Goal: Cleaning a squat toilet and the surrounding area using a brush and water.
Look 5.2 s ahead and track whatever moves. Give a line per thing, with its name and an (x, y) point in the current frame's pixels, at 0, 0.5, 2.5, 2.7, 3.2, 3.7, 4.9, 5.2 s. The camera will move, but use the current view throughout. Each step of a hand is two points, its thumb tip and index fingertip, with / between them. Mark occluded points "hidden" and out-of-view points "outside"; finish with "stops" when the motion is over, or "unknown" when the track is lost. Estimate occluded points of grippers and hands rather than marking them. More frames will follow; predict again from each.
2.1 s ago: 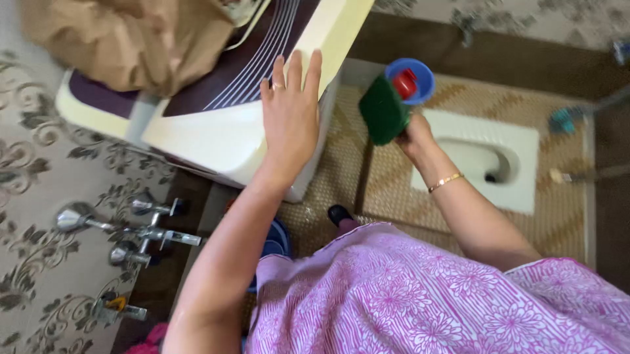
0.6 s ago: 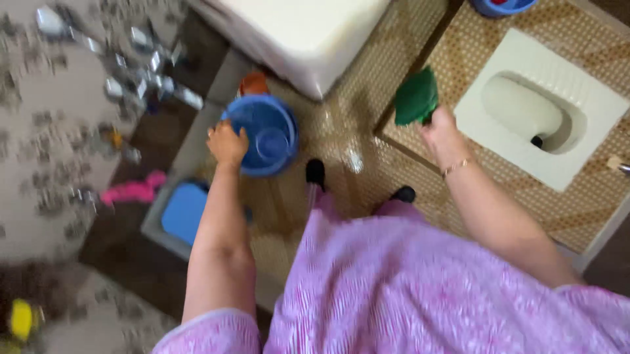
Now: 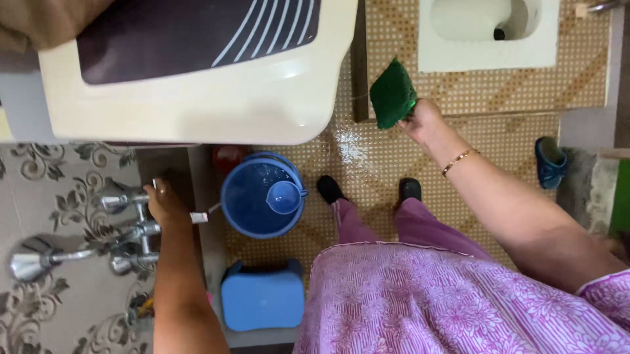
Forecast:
green scrubber with handle: (393, 94) (440, 77) outside outside outside outside outside outside
left hand: (183, 203)/(171, 187) (230, 202)/(208, 184) outside outside outside outside outside outside
right hand: (408, 100)/(399, 96) (451, 80)/(444, 78) outside outside outside outside outside outside

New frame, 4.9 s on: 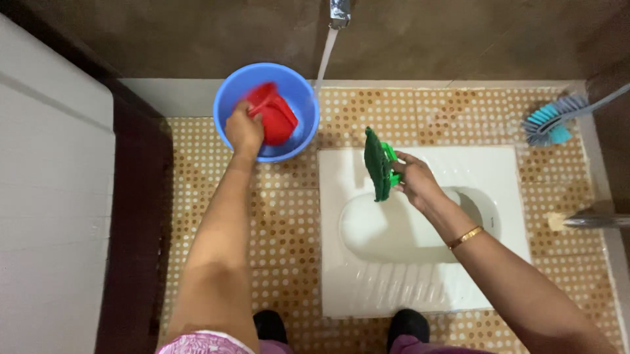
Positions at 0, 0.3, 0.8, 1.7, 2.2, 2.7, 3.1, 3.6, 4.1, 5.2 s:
green scrubber with handle: (380, 164) (378, 155) (350, 141) (322, 142) (326, 164) (324, 151) (329, 158) (328, 166) (311, 158) (337, 152)
red plastic mug: (272, 114) (265, 97) (301, 248) stops
small blue plastic basin: (267, 112) (267, 112) (267, 112) (314, 136) (322, 147) (317, 139) (319, 150) (323, 151) (319, 148) (334, 142)
left hand: (258, 115)/(251, 111) (244, 123)/(242, 114) (262, 251)/(273, 232) (287, 154)/(273, 131) (292, 148)/(285, 123) (291, 149)/(275, 127) (299, 154)/(272, 139) (291, 144)/(280, 126) (292, 168)/(279, 157) (303, 149)/(286, 146)
right hand: (394, 164)/(388, 155) (391, 153)/(383, 142) (361, 141)/(351, 129) (331, 142)/(335, 125) (343, 160)/(317, 159) (331, 148)/(331, 142) (332, 157)/(336, 148) (337, 167)/(314, 168) (316, 157)/(321, 150) (341, 158)/(327, 150)

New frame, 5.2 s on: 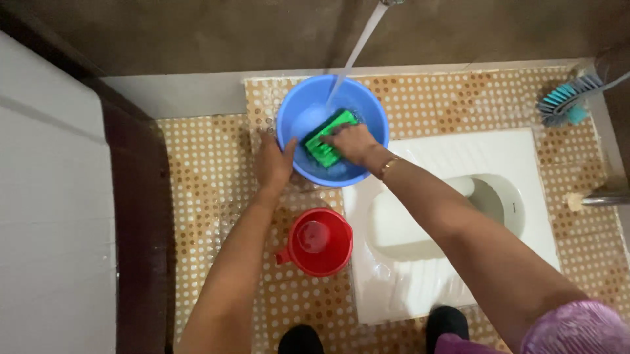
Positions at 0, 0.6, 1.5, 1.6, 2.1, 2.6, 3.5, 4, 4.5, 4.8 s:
green scrubber with handle: (329, 139) (368, 133) (448, 133) (446, 129) (319, 161) (346, 119) (330, 158) (347, 116) (319, 150) (325, 144)
small blue plastic basin: (333, 130) (337, 151) (375, 156) (367, 137) (317, 141) (304, 143) (326, 111) (329, 132) (335, 132) (336, 136)
left hand: (294, 139)/(272, 135) outside (370, 153)/(357, 149) (382, 147)/(370, 139) (315, 114)/(307, 103) (310, 123)/(310, 101) (301, 155)/(287, 147) (285, 113)/(276, 109) (284, 126)/(279, 122) (286, 128)/(280, 123)
right hand: (334, 145)/(317, 138) (370, 118)/(364, 105) (465, 107)/(459, 111) (459, 112)/(456, 107) (323, 143)/(317, 132) (336, 145)/(325, 132) (324, 136)/(321, 134) (342, 119)/(332, 105) (338, 147)/(326, 143) (330, 139)/(335, 137)

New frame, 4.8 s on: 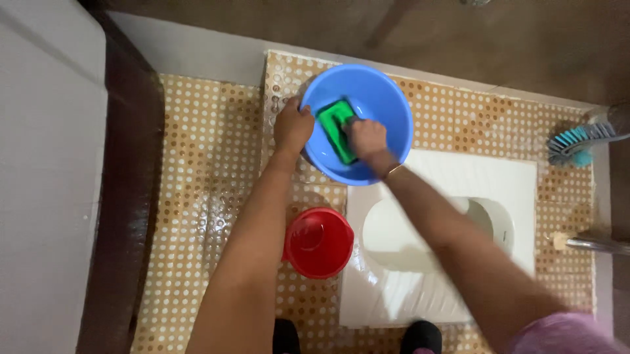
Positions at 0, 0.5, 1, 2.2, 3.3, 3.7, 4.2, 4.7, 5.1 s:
green scrubber with handle: (341, 131) (349, 109) (426, 177) outside (384, 83) (371, 66) (384, 58) (403, 94) (475, 171)
red plastic mug: (319, 242) (319, 242) (319, 242) (396, 43) (385, 52) (392, 48) (394, 67) (418, 65) (470, 53)
small blue plastic basin: (355, 124) (348, 101) (342, 85) stops
left hand: (307, 106)/(300, 99) (295, 107)/(287, 108) (315, 156)/(294, 148) (361, 46)/(346, 54) (374, 22)/(364, 46) (358, 32)/(361, 48) (371, 28)/(357, 57) (412, 31)/(405, 43) (475, 116)/(457, 111)
right hand: (348, 127)/(353, 125) (358, 122)/(363, 111) (436, 164)/(431, 166) outside (380, 46)/(376, 44) (379, 39)/(376, 34) (391, 101)/(390, 93) (413, 59)/(402, 57) (485, 143)/(471, 138)

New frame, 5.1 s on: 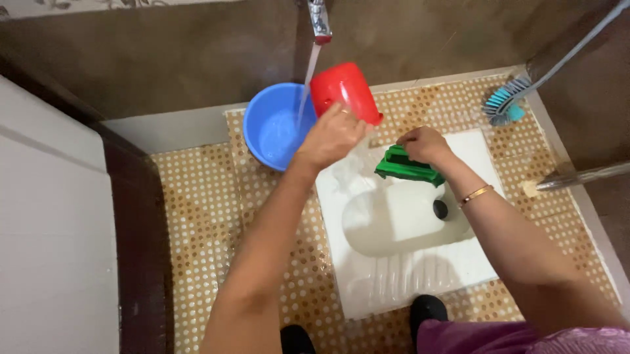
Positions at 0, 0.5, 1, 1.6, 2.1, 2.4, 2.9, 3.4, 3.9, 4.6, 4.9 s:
green scrubber with handle: (408, 167) (384, 150) (324, 98) (363, 111) (403, 167) (412, 196) (421, 246) (420, 271) (421, 328) outside hidden
red plastic mug: (344, 94) (320, 118) (305, 220) (311, 219) (313, 224) stops
chrome lever tap: (319, 18) (319, 18) (319, 18) (319, 18) (329, 2) hidden hidden hidden hidden hidden hidden
left hand: (364, 130)/(354, 131) (279, 89)/(285, 112) (304, 197)/(299, 194) (294, 210)/(282, 194) (353, 35)/(354, 2) unknown
right hand: (406, 144)/(396, 144) (377, 130)/(376, 125) (327, 95)/(325, 86) (369, 115)/(370, 104) (418, 171)/(412, 166) (425, 199)/(415, 197) (433, 256)/(427, 250) (438, 284)/(433, 269) (446, 346)/(427, 324) outside unknown

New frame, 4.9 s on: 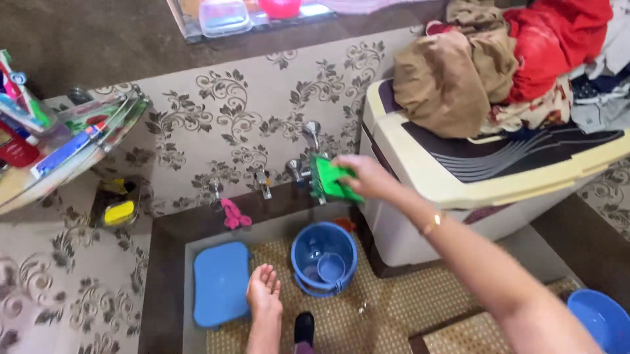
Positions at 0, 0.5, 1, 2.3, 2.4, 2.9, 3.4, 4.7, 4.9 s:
green scrubber with handle: (335, 179) (266, 75) (334, 67) hidden hidden hidden hidden hidden hidden
left hand: (261, 269)/(265, 267) (214, 293)/(221, 290) (209, 280)/(218, 279) (457, 321)/(458, 328) (480, 344)/(481, 353) outside outside outside outside
right hand: (340, 183)/(334, 169) (276, 71)/(260, 63) (344, 57)/(330, 55) outside outside outside outside outside outside

